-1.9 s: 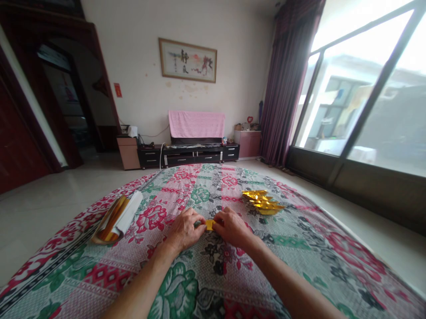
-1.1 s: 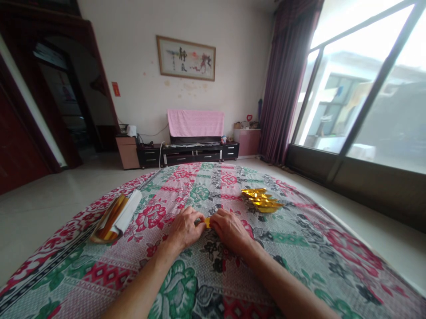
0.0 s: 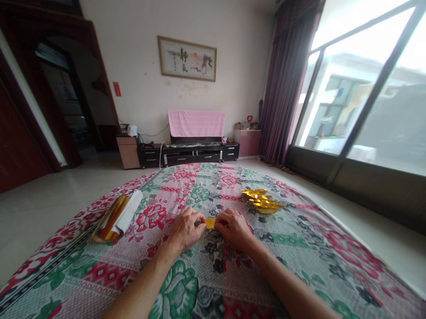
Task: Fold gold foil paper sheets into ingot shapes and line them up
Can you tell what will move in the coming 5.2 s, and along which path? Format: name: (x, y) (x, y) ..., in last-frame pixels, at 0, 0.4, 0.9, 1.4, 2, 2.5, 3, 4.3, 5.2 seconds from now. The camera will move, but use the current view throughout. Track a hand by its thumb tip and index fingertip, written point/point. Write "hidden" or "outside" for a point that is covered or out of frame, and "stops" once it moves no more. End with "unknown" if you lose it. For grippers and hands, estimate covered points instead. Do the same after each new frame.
gold foil paper sheet: (210, 223) (211, 224) (214, 224) (214, 223) (210, 223) (209, 223) (208, 223) (208, 224) (211, 210)
left hand: (203, 224)/(205, 222) (202, 223)/(204, 222) (202, 224)/(205, 222) (203, 223)/(205, 222) (203, 224)/(205, 222) (198, 223)/(205, 222) (195, 222)/(206, 222) (195, 225)/(204, 223) (194, 217)/(199, 208)
right hand: (218, 224)/(216, 225) (222, 223)/(220, 224) (226, 223)/(224, 225) (229, 222)/(228, 225) (217, 224)/(215, 227) (218, 224)/(216, 228) (218, 223)/(216, 227) (218, 223)/(216, 228) (215, 213)/(217, 212)

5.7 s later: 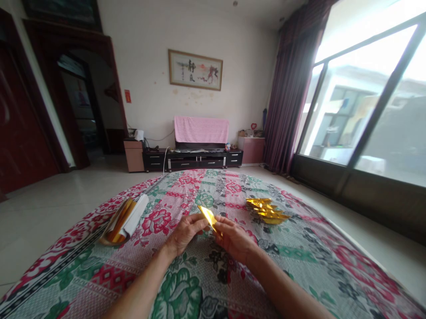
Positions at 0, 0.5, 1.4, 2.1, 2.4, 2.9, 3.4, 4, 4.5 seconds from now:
gold foil paper sheet: (209, 218) (209, 218) (209, 221) (208, 219) (210, 221) (211, 221) (213, 225) stops
left hand: (208, 222)/(212, 219) (208, 221)/(213, 220) (205, 222)/(205, 203) (200, 217)/(204, 215) (200, 218)/(205, 216) (201, 221)/(208, 216) (200, 224)/(208, 218) stops

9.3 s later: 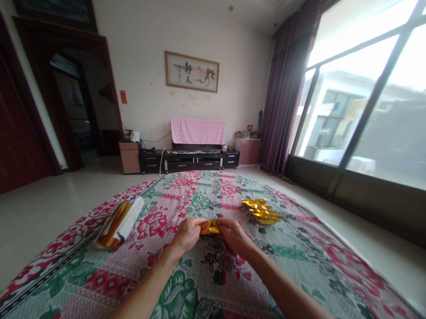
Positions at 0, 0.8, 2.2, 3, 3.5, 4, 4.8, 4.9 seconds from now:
left hand: (199, 228)/(206, 219) (199, 229)/(206, 219) (203, 223)/(208, 219) (202, 224)/(207, 218) (201, 222)/(205, 220) (202, 219)/(203, 232) (196, 218)/(198, 222) (196, 222)/(198, 220)
right hand: (219, 228)/(209, 226) (219, 228)/(208, 227) (219, 228)/(208, 228) (218, 226)/(209, 223) (218, 218)/(215, 222) stops

